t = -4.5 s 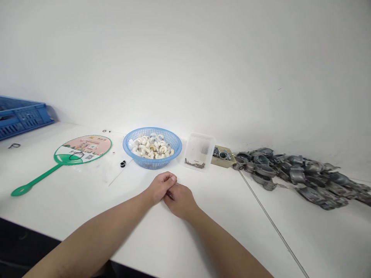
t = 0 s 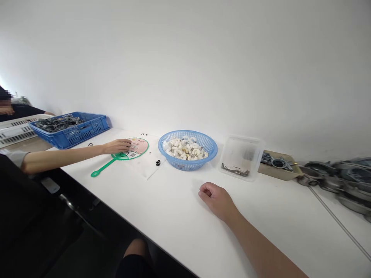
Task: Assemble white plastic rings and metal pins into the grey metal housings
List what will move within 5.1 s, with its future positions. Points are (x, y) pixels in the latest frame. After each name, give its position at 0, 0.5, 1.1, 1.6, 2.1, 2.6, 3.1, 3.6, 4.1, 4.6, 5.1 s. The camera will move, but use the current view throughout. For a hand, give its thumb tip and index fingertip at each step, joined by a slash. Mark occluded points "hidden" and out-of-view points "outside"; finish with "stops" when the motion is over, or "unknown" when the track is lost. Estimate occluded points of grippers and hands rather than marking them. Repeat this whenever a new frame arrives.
grey metal housing: hidden (125, 144) (129, 148) (142, 145) (224, 198) (220, 192) (210, 194) (207, 191) (211, 191) stops
left hand: (132, 140)/(135, 142) (142, 165)/(141, 170) (135, 151)/(126, 145) (146, 149)/(140, 138) (215, 204)/(219, 173) (218, 202)/(216, 180) (201, 196)/(213, 189) (197, 195)/(207, 188) (178, 148)/(181, 146) (178, 160)/(185, 159) (177, 156)/(182, 153)
right hand: (201, 192)/(203, 195) (201, 190)/(202, 194) (206, 197)/(205, 199) (206, 196)/(207, 200) (224, 191)/(215, 186) (223, 198)/(221, 182) (208, 208)/(207, 179) (204, 202)/(206, 183) (206, 201)/(206, 185) stops

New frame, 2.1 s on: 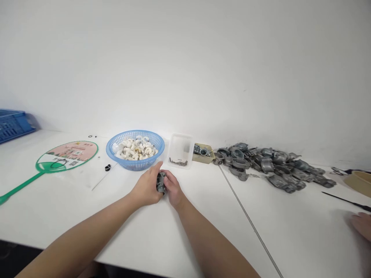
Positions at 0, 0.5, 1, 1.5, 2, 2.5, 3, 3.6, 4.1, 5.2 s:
grey metal housing: (161, 183) (160, 179) (152, 183) (151, 181) (153, 180) (155, 181) (155, 181) (155, 181) (143, 177) (145, 180)
white plastic ring: hidden hidden hidden hidden hidden hidden hidden (131, 140) (159, 181) (162, 175)
left hand: (159, 190)/(162, 163) (162, 187)/(161, 169) (149, 186)/(159, 178) (146, 186)/(155, 178) (127, 145)/(131, 142) (129, 156)/(137, 154) (129, 153)/(135, 149) (133, 143)/(132, 138) (156, 184)/(154, 191) (152, 185)/(149, 165)
right hand: (164, 177)/(159, 175) (165, 183)/(164, 170) (153, 195)/(155, 169) (151, 191)/(154, 174) (153, 190)/(154, 175) (154, 189)/(154, 175) (154, 189)/(154, 175) (154, 187)/(155, 173) (164, 179)/(165, 171) (159, 179)/(162, 168)

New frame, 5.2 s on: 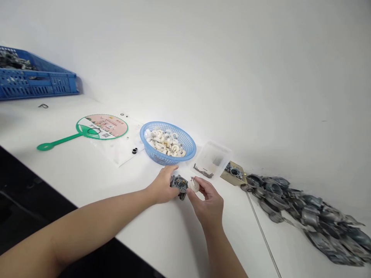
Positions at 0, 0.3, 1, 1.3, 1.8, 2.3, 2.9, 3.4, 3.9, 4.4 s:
white plastic ring: (194, 185) (188, 185) (185, 184) (183, 185) (182, 184) (182, 183) (177, 181) (177, 183) stops
left hand: (178, 189)/(178, 167) (177, 191)/(181, 173) (180, 195)/(182, 172) (179, 194)/(183, 171) (179, 194)/(183, 171) (180, 189)/(177, 165) (179, 187)/(180, 175) (179, 190)/(179, 182) (180, 191)/(183, 185) (182, 193)/(186, 186)
right hand: (189, 188)/(194, 177) (185, 188)/(189, 177) (183, 188)/(184, 177) (181, 188)/(182, 177) (181, 186)/(181, 175) (182, 184)/(185, 176) (184, 188)/(182, 180) (186, 189)/(190, 179) (183, 190)/(183, 179) (185, 187)/(182, 180)

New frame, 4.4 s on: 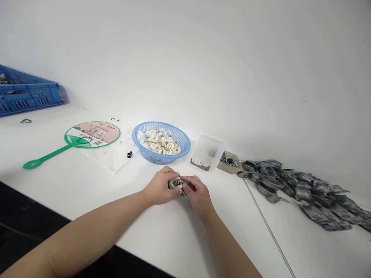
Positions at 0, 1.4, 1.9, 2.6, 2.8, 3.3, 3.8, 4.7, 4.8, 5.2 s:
left hand: (180, 190)/(184, 182) (180, 190)/(182, 171) (181, 191)/(181, 169) (178, 189)/(179, 172) (178, 189)/(179, 173) (177, 190)/(178, 169) stops

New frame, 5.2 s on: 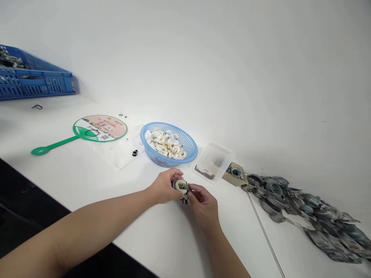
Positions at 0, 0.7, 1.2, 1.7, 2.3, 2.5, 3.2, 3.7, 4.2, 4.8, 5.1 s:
thin metal pin: hidden hidden hidden hidden hidden hidden hidden (193, 194) (192, 211) (196, 227) (195, 219)
right hand: (189, 191)/(188, 186) (197, 189)/(198, 184) (206, 174)/(202, 168) (206, 174)/(200, 174) (207, 174)/(201, 173) (206, 173)/(201, 172) (210, 166)/(206, 161) (197, 191)/(200, 189) (196, 206)/(198, 205) (201, 229)/(197, 224) (201, 223)/(197, 212)

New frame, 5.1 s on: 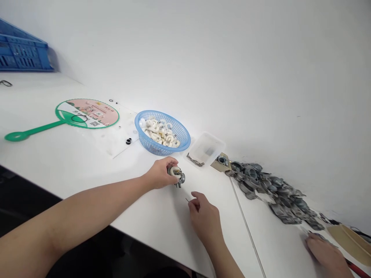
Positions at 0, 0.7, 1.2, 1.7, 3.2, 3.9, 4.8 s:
thin metal pin: (188, 200) (183, 182) (182, 181) (182, 179) hidden hidden hidden
right hand: (193, 203)/(190, 194) (185, 179)/(190, 175) (185, 179)/(191, 176) (185, 178)/(192, 174) (183, 174)/(183, 168) (184, 176)/(185, 167) (182, 183)/(186, 165)

